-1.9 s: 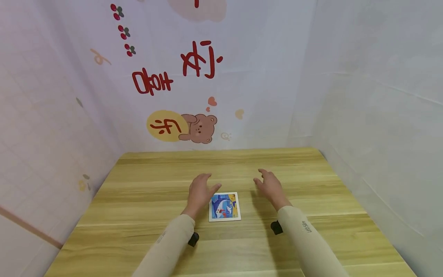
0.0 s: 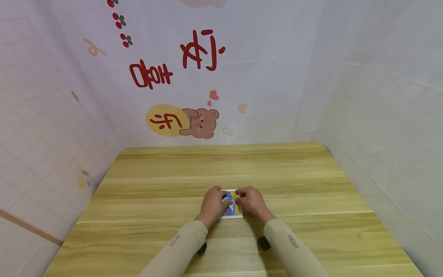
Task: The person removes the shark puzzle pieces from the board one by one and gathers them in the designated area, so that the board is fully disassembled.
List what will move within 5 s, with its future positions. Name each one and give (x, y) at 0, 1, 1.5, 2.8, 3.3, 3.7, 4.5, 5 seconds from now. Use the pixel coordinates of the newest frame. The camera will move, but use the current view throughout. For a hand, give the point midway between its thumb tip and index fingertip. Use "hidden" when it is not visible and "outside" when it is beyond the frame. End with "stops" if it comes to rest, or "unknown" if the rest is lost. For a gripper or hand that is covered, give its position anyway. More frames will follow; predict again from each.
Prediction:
yellow and blue corner puzzle piece: (235, 195) (235, 195) (235, 195) (233, 193) (233, 192) (233, 192) (252, 186) (251, 188)
right hand: (235, 199) (236, 198) (237, 195) (234, 195) (234, 194) (233, 194) (255, 188) (254, 190)

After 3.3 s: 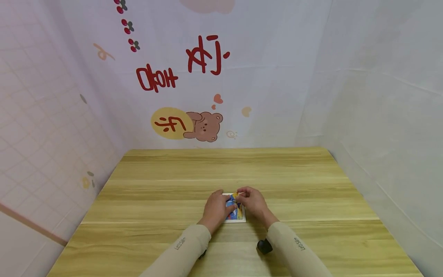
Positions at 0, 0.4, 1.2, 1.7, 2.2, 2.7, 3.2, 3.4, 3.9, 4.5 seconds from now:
yellow and blue corner puzzle piece: (236, 195) (236, 195) (255, 190) stops
right hand: (237, 197) (236, 197) (258, 191) (257, 194) (257, 193) (243, 195) (232, 199) (232, 200) stops

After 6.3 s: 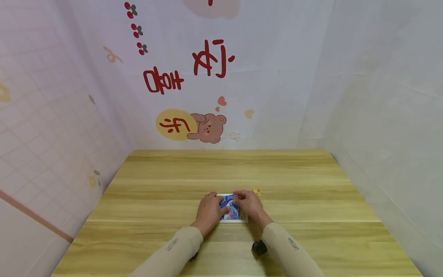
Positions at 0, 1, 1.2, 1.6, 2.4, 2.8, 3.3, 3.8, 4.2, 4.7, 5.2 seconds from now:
blue and white edge puzzle piece: (230, 199) (242, 190) (255, 184) (268, 187) (269, 193) stops
right hand: (233, 199) (245, 190) (259, 184) (272, 186) (272, 194) (272, 194) (270, 191) (247, 192) (231, 199) (229, 202) (229, 204)

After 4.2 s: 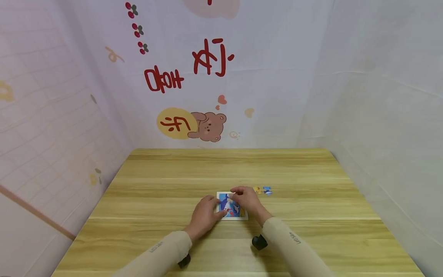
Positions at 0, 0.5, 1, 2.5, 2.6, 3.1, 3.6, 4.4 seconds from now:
blue corner puzzle piece: (224, 196) (224, 197) (224, 197) (223, 196) (223, 195) (223, 194) (238, 187) (277, 183)
right hand: (231, 196) (229, 200) (229, 201) (226, 197) (226, 197) (227, 195) (242, 188) (282, 183)

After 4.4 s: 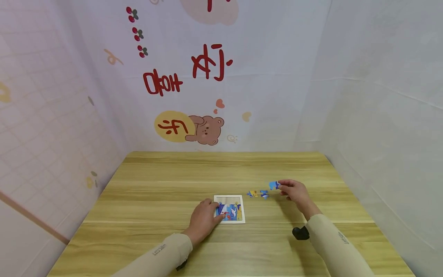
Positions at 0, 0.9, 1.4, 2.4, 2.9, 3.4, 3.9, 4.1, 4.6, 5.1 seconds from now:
blue corner puzzle piece: (274, 185) (278, 194) stops
left hand: (221, 214) (222, 214) (221, 214) (222, 214) (221, 213) (224, 211) (231, 214) stops
right hand: (279, 186) (285, 195) (283, 195) (283, 195) (283, 192) (267, 193) (239, 204) (238, 206) stops

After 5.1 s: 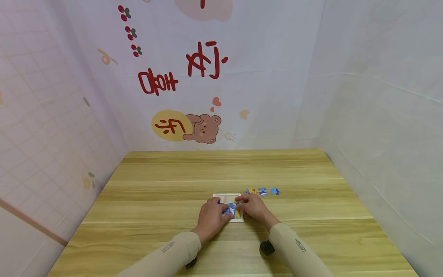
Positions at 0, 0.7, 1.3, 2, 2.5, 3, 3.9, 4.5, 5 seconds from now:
blue, white and yellow edge puzzle piece: (237, 206) (236, 205) (236, 206) (235, 205) (249, 202) (253, 205) (252, 206) (252, 205) hidden
left hand: (231, 215) (231, 215) (231, 215) (231, 215) (231, 215) (231, 216) (230, 216) (229, 214) (220, 214)
right hand: (235, 206) (235, 205) (236, 207) (236, 208) (251, 203) (256, 206) (255, 206) (253, 204) (235, 207)

